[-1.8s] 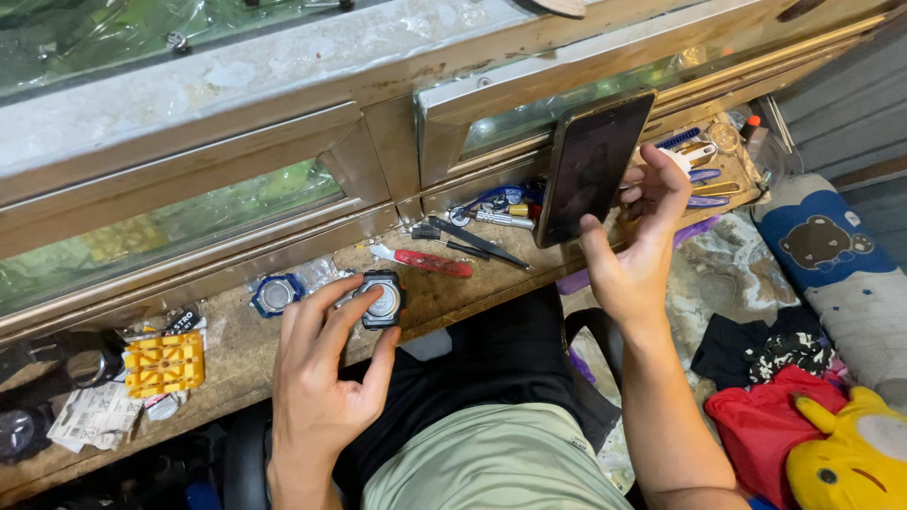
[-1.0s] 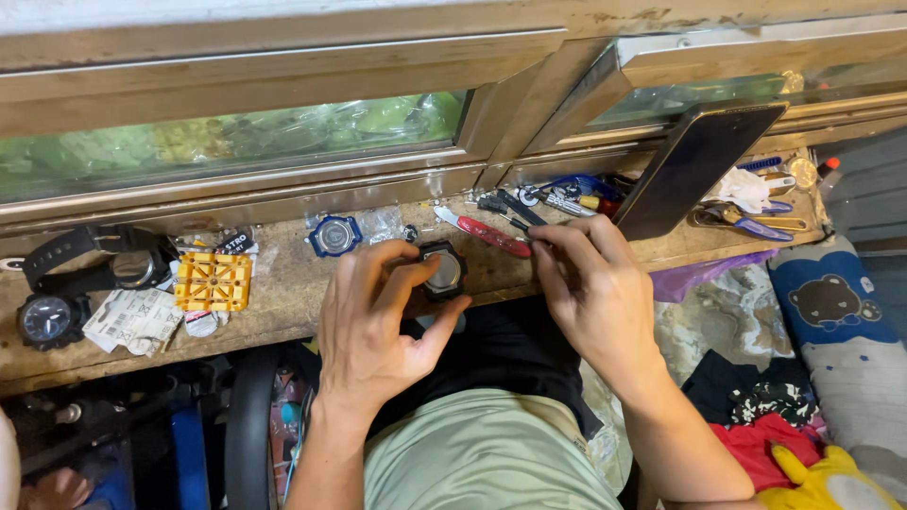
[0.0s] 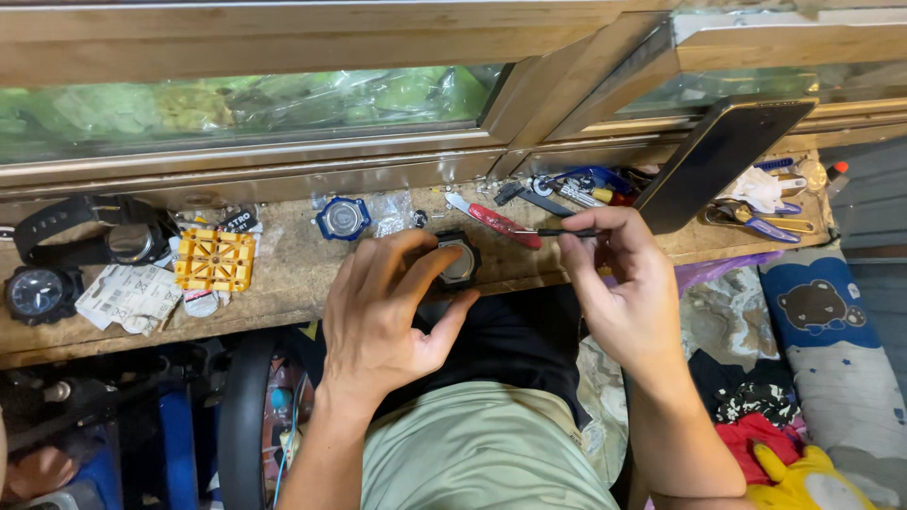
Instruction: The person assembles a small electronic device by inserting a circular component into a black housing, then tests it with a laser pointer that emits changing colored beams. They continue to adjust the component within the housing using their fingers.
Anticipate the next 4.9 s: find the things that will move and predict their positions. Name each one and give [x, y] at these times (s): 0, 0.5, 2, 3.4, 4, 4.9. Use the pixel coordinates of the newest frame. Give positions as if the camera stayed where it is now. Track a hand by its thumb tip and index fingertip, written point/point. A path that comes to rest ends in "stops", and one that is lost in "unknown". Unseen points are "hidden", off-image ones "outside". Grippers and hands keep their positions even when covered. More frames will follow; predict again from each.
small black precision screwdriver: [556, 232] [547, 245] [512, 261] [496, 272] [500, 273] [480, 285]
left hand: [472, 289]/[454, 250] [470, 286]/[450, 255] [462, 287]/[457, 265] [457, 290]/[459, 264] [459, 290]/[457, 267] [468, 294]/[466, 267]
right hand: [566, 239]/[570, 228] [565, 246]/[554, 234] [493, 263]/[502, 255] [477, 289]/[473, 271] [494, 280]/[488, 253] [487, 294]/[485, 283]

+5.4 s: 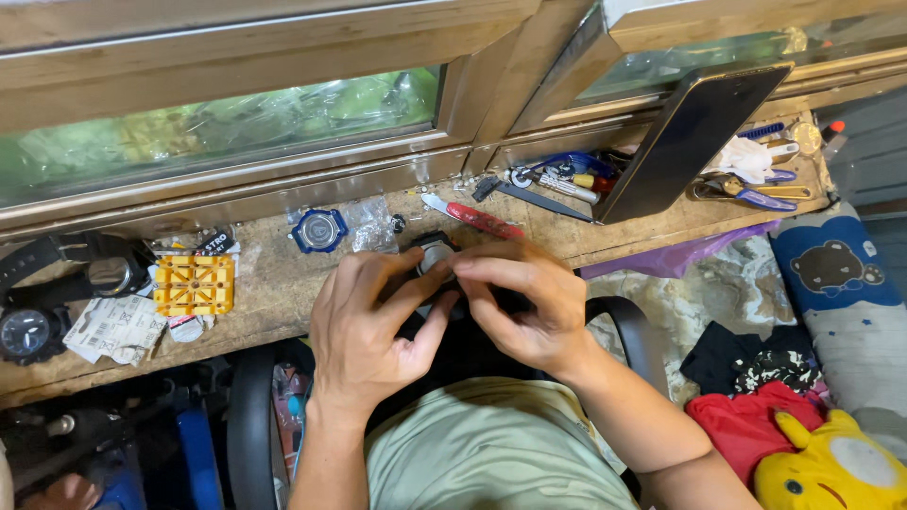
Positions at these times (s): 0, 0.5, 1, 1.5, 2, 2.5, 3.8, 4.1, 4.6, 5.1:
black watch case with silver back: [435, 258] [438, 260] [437, 260] [437, 260] [443, 260] [444, 261] [415, 268] stops
small black precision screwdriver: hidden hidden hidden hidden hidden hidden [509, 236] [474, 241] [458, 246] [459, 245]
left hand: [451, 293]/[447, 268] [452, 292]/[449, 268] [451, 292]/[447, 272] [451, 295]/[450, 268] [451, 297]/[446, 272] [450, 294]/[448, 272] [425, 286]/[426, 273] stops
right hand: [463, 282]/[463, 269] [478, 277]/[481, 260] [478, 276]/[470, 257] [482, 276]/[467, 253] [470, 288]/[468, 270] [466, 287]/[467, 279] [523, 232]/[480, 208] [476, 245]/[479, 228] [458, 252]/[453, 237] [454, 258]/[451, 238]

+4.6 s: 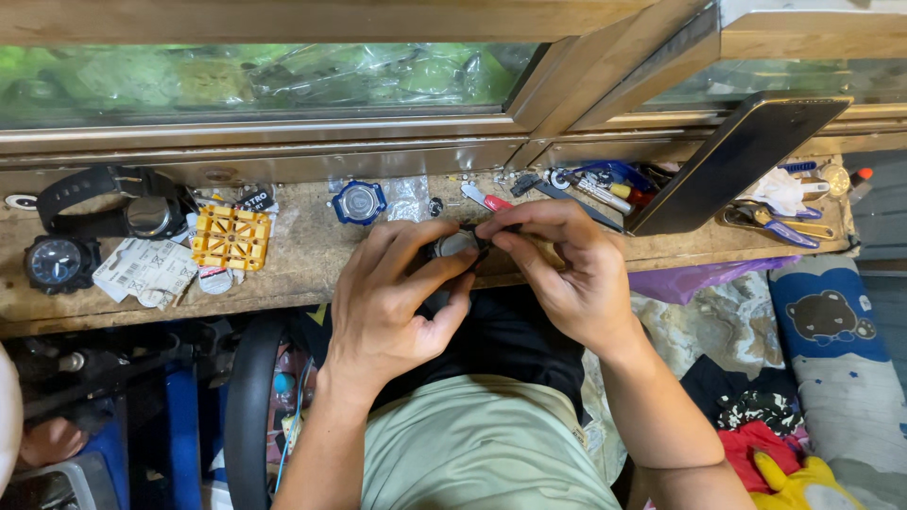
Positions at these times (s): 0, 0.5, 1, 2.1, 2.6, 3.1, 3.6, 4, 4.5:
right hand: [505, 237]/[503, 221] [502, 241]/[503, 221] [500, 239]/[501, 219] [489, 239]/[513, 219] [495, 250]/[490, 233] [500, 256]/[481, 243] [494, 255]/[493, 230] [506, 243]/[495, 220] [511, 242]/[506, 224]

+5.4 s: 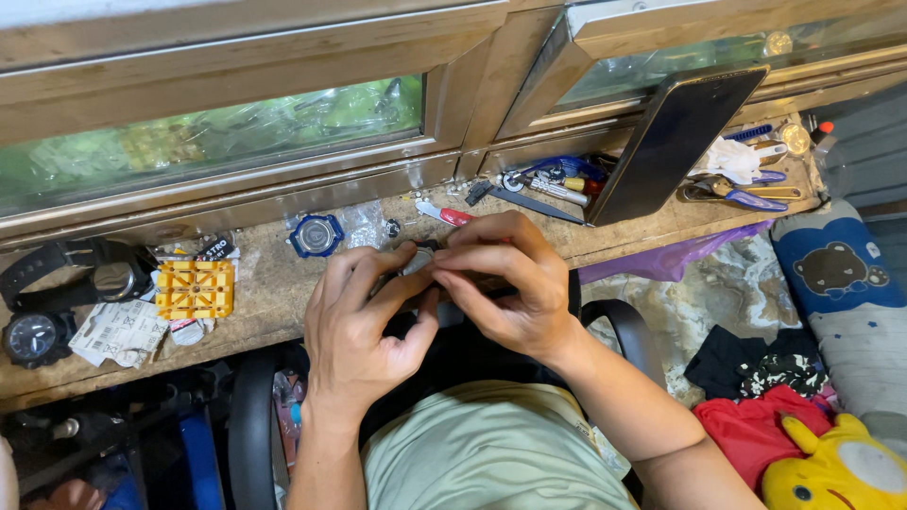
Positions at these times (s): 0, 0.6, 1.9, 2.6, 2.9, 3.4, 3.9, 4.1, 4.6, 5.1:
left hand: [430, 289]/[434, 267] [428, 292]/[431, 274] [428, 293]/[433, 276] [432, 290]/[426, 272] [424, 292]/[429, 280] [437, 290]/[433, 267] [422, 291]/[432, 286] stops
right hand: [447, 272]/[448, 256] [438, 269]/[454, 256] [448, 278]/[443, 253] [446, 269]/[446, 259] [457, 246]/[460, 238] [464, 240]/[452, 226] [473, 236]/[463, 218] [454, 249]/[447, 233] [446, 251]/[440, 231] [444, 254]/[438, 234]

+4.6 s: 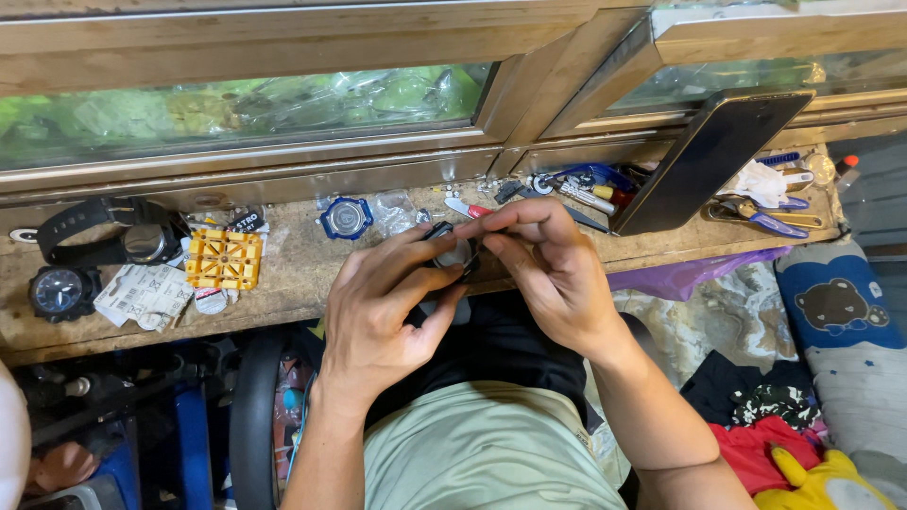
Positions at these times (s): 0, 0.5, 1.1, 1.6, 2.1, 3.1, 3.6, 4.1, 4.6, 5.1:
left hand: [461, 282]/[462, 276] [463, 281]/[460, 277] [459, 282]/[469, 257] [457, 281]/[470, 258] [459, 282]/[472, 259] [460, 282]/[475, 255] [461, 283]/[471, 260] [462, 282]/[472, 261] [460, 284]/[475, 259] [460, 281]/[476, 253]
right hand: [482, 243]/[479, 223] [481, 245]/[477, 225] [502, 246]/[474, 225] [487, 257]/[468, 233] [490, 247]/[485, 224] [502, 246]/[490, 224] [490, 254]/[482, 243] [488, 258]/[486, 250] [485, 255]/[493, 246] [494, 252]/[496, 244]

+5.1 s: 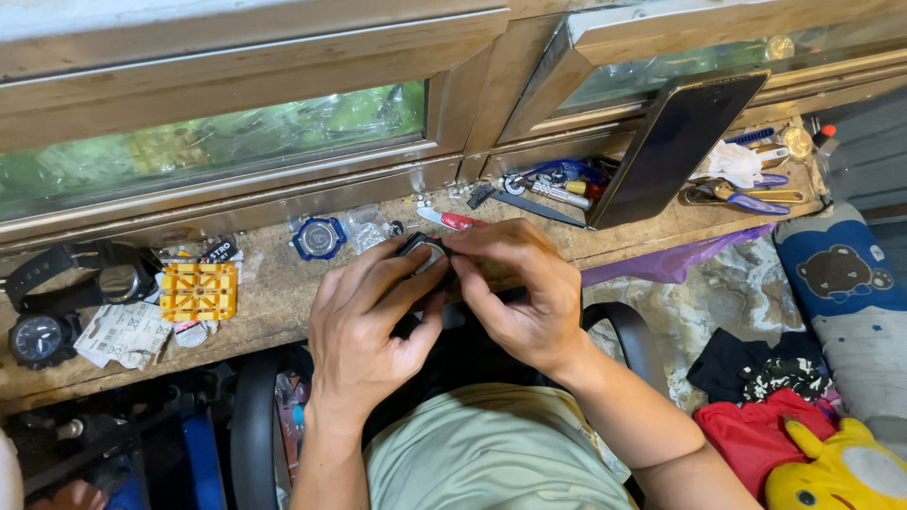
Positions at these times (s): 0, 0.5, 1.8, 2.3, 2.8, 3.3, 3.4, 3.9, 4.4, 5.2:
small black precision screwdriver: hidden [461, 247] hidden hidden hidden [502, 253] [501, 250] [512, 229] [497, 214] [466, 239]
left hand: [435, 292]/[446, 264] [431, 295]/[437, 266] [434, 293]/[428, 273] [431, 295]/[427, 274] [436, 289]/[435, 275] [414, 301]/[425, 286] [407, 301]/[424, 287] [431, 289]/[427, 274] [415, 294]/[437, 273] [433, 287]/[431, 284]
right hand: [459, 263]/[459, 255] [471, 249]/[469, 237] [453, 275]/[460, 267] [454, 277]/[461, 261] [457, 284]/[458, 264] [480, 257]/[483, 253] [478, 252]/[482, 248] [503, 231]/[476, 218] [495, 227]/[498, 207] [463, 252]/[472, 231]

